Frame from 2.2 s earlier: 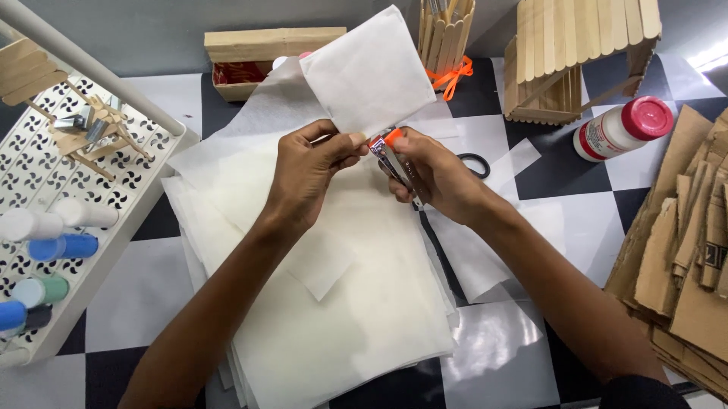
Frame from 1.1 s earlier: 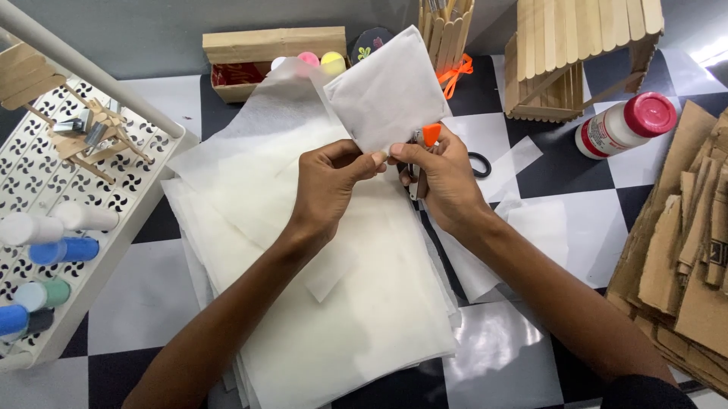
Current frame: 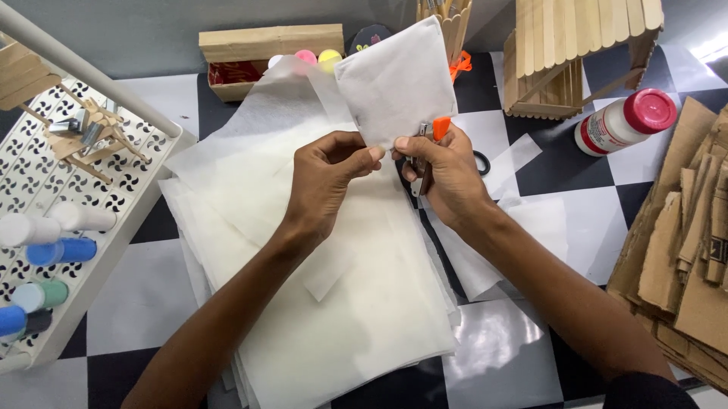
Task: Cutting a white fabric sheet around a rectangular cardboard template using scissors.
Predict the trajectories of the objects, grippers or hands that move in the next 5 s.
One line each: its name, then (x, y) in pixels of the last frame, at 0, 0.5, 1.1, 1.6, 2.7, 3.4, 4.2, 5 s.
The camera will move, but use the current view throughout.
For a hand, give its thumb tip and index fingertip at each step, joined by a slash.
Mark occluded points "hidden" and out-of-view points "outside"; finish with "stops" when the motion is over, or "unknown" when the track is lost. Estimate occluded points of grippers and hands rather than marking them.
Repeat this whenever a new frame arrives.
white square fabric pouch: (397, 82) (379, 70) (386, 76) (386, 82) (391, 83) (392, 82) (380, 72) (370, 88)
orange-tipped metal stapler: (428, 155) (397, 169) (397, 170) (396, 170) (400, 173) (402, 171) (437, 153) (428, 165)
left hand: (384, 151)/(374, 139) (369, 140)/(359, 130) (380, 146)/(372, 138) (379, 151)/(373, 146) (379, 149)/(377, 141) (383, 147)/(382, 138) (360, 133)/(359, 122) (376, 138)/(372, 135)
right hand: (394, 142)/(409, 130) (394, 126)/(382, 139) (394, 125)/(380, 151) (389, 127)/(379, 156) (389, 135)/(384, 154) (399, 126)/(386, 148) (420, 116)/(429, 109) (401, 137)/(413, 123)

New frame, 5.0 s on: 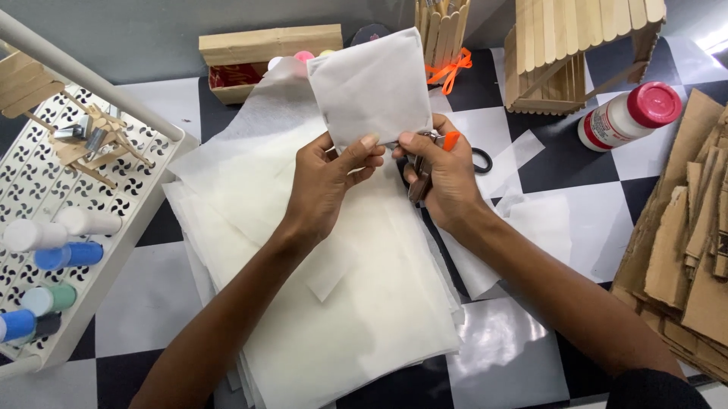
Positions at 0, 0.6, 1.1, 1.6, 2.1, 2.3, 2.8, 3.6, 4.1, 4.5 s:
white square fabric pouch: (370, 89) (366, 92) (367, 99) (359, 97) (366, 98) (364, 100) (360, 102) (359, 104) (353, 102) (340, 95)
orange-tipped metal stapler: (429, 164) (427, 166) (424, 166) (423, 166) (427, 165) (426, 165) (423, 167) (423, 167) (421, 168) (393, 172)
left hand: (376, 138)/(372, 135) (377, 142)/(369, 138) (376, 139)/(372, 141) (376, 142)/(369, 142) (373, 138)/(371, 142) (376, 142)/(375, 144) (377, 146)/(367, 145) (378, 144)/(368, 141) (375, 142)/(365, 138) (366, 134)/(358, 131)
right hand: (401, 137)/(413, 122) (398, 135)/(407, 121) (394, 141)/(407, 120) (391, 141)/(404, 124) (393, 143)/(407, 122) (392, 143)/(405, 124) (390, 145)/(402, 127) (390, 145)/(402, 126) (392, 143)/(399, 129) (394, 140)/(372, 132)

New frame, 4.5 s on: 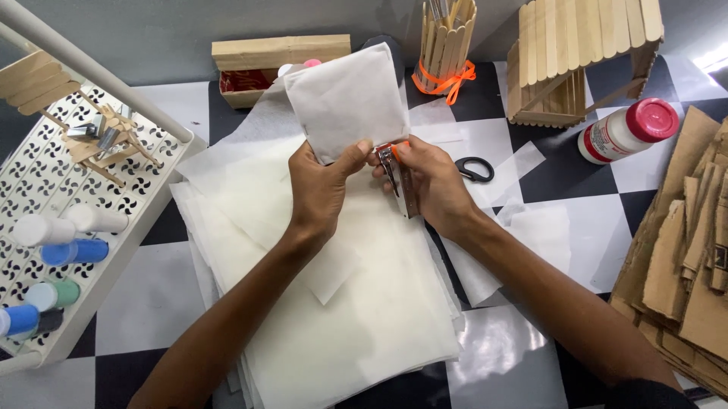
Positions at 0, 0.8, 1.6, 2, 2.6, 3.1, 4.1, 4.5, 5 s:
white square fabric pouch: (348, 102) (353, 107) (354, 107) (354, 108) (359, 111) (364, 114) (367, 115) (371, 117) (352, 106)
orange-tipped metal stapler: (397, 178) (399, 174) (400, 174) (403, 175) (407, 178) (408, 181) (411, 187) (414, 191) (414, 174)
left hand: (373, 141)/(364, 138) (374, 146)/(362, 147) (375, 146)/(364, 145) (378, 147)/(367, 146) (380, 150)/(369, 147) (386, 152)/(375, 150) (386, 155)/(374, 152) (391, 156)/(379, 151) (375, 143)/(363, 139)
right hand: (399, 147)/(377, 139) (404, 132)/(380, 159) (404, 138)/(384, 165) (402, 135)/(384, 159) (398, 141)/(387, 160) (401, 144)/(395, 161) (403, 149)/(399, 160) (403, 148)/(397, 163) (421, 138)/(398, 138)

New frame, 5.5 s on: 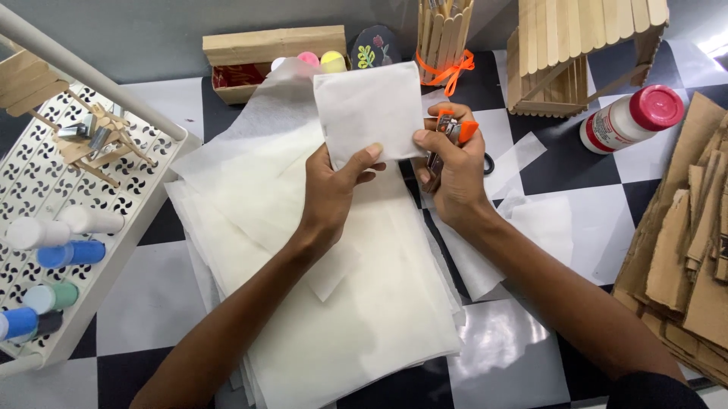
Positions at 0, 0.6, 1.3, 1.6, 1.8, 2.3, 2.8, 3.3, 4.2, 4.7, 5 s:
white square fabric pouch: (370, 114) (408, 134) (450, 150) (462, 149) stops
orange-tipped metal stapler: (444, 145) (469, 102) (475, 111) (398, 151) (398, 154) (411, 163) (422, 177) stops
rectangular cardboard template: hidden hidden hidden hidden hidden hidden hidden outside outside outside (710, 192)
left hand: (381, 143)/(374, 140) (379, 146)/(382, 164) (376, 151)/(383, 147) (382, 156)/(388, 149) (387, 162)/(391, 149) (391, 172)/(397, 156) (396, 177)/(404, 168) (395, 187)/(401, 175) (405, 188)/(410, 173) (402, 185)/(409, 170) (397, 170)/(403, 159)
right hand: (416, 133)/(433, 114) (447, 122)/(455, 98) (473, 127)/(480, 101) (394, 171)/(413, 123) (395, 171)/(410, 134) (415, 173)/(433, 142) (715, 175)/outside (726, 200)/outside outside outside outside

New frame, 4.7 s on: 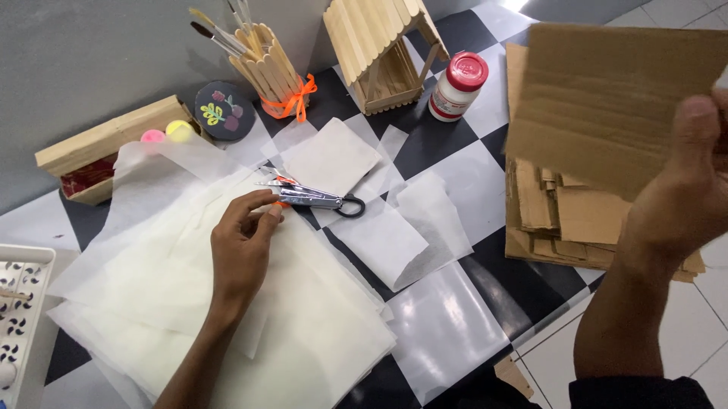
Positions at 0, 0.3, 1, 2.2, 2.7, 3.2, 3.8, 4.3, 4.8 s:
orange-tipped metal stapler: (305, 194) (305, 194) (305, 194) (305, 194) (301, 205) (314, 163) (306, 155) (279, 157) (279, 157)
black-handled scissors: (321, 198) (321, 198) (321, 198) (321, 198) (321, 198) (321, 198) (321, 198) (321, 198) (298, 190)
rectangular cardboard template: (614, 105) (500, 124) (263, 193) (177, 179) (157, 181) (157, 174) (149, 172) (136, 186) (146, 193)
left hand: (274, 212)/(277, 196) (257, 202)/(260, 190) (229, 198)/(213, 174) (116, 187)/(142, 186) (98, 189)/(124, 187) (101, 190)/(122, 182) (94, 190)/(103, 177) (77, 204)/(84, 187) (95, 213)/(101, 198)
right hand: (700, 104)/(712, 98) (567, 99)/(572, 96) (300, 148)/(297, 147) (304, 225)/(312, 194) (319, 221)/(321, 199) (355, 180)/(352, 167) (346, 157)/(349, 141) (352, 213)/(357, 202) (330, 211)/(333, 212)

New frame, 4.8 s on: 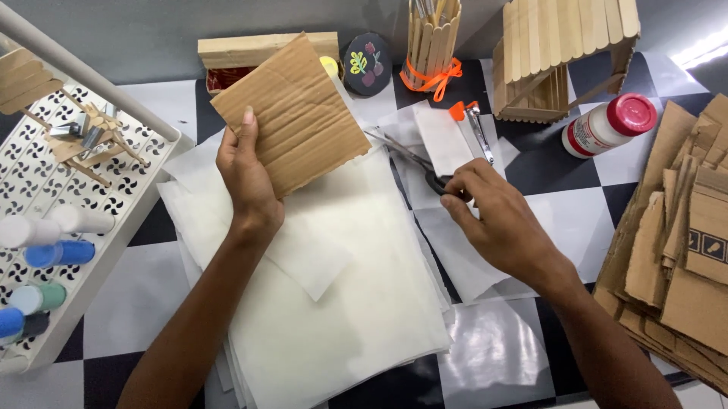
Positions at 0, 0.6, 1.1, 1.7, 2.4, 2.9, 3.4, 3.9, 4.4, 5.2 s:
black-handled scissors: (423, 166) (431, 156) (471, 181) (470, 194) (464, 196) (490, 168) (472, 167) (472, 167) hidden hidden
rectangular cardboard template: (291, 115) (289, 113) (290, 113) (290, 111) (308, 114) (298, 115) (291, 112) (290, 111) (293, 112) (283, 103)
white fabric offcut: (472, 259) (472, 259) (472, 259) (472, 259) (472, 259) (472, 259) (472, 259) (479, 239) (529, 190) (493, 140)
left hand: (251, 115)/(251, 104) (244, 114)/(258, 113) (247, 114)/(260, 114) (245, 112)/(255, 108) (280, 120)/(260, 98) (271, 120)/(253, 99) (262, 118)/(242, 98) (258, 122)/(250, 101) (261, 123)/(255, 103) (249, 112)/(232, 93)
right hand: (447, 198)/(448, 200) (507, 184)/(502, 185) (487, 233)/(496, 227) (493, 242)/(507, 251) (472, 220)/(476, 179) (490, 176)/(500, 176) (441, 234)/(467, 206) (478, 221)/(457, 200) (620, 167)/(601, 136) (399, 234)/(421, 199)

